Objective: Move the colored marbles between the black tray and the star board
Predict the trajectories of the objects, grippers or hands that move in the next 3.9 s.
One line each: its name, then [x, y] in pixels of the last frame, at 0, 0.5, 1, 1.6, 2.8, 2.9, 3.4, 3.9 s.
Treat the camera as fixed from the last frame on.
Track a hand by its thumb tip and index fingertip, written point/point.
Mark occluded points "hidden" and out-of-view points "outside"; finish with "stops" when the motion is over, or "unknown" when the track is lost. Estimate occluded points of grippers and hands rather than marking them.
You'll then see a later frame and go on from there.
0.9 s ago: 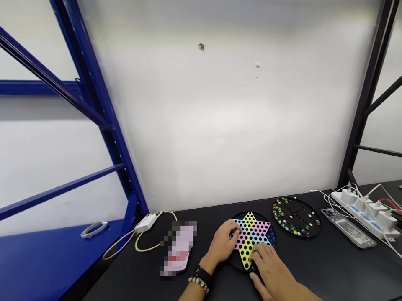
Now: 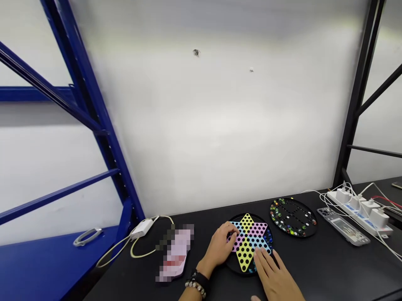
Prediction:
right hand: [253, 295]/[249, 255] [261, 268]/[255, 241] [296, 225]/[289, 221] [276, 220]/[276, 221] [282, 201]/[279, 208] [283, 198]/[280, 206] [276, 211]/[276, 211] [272, 206]/[275, 213]

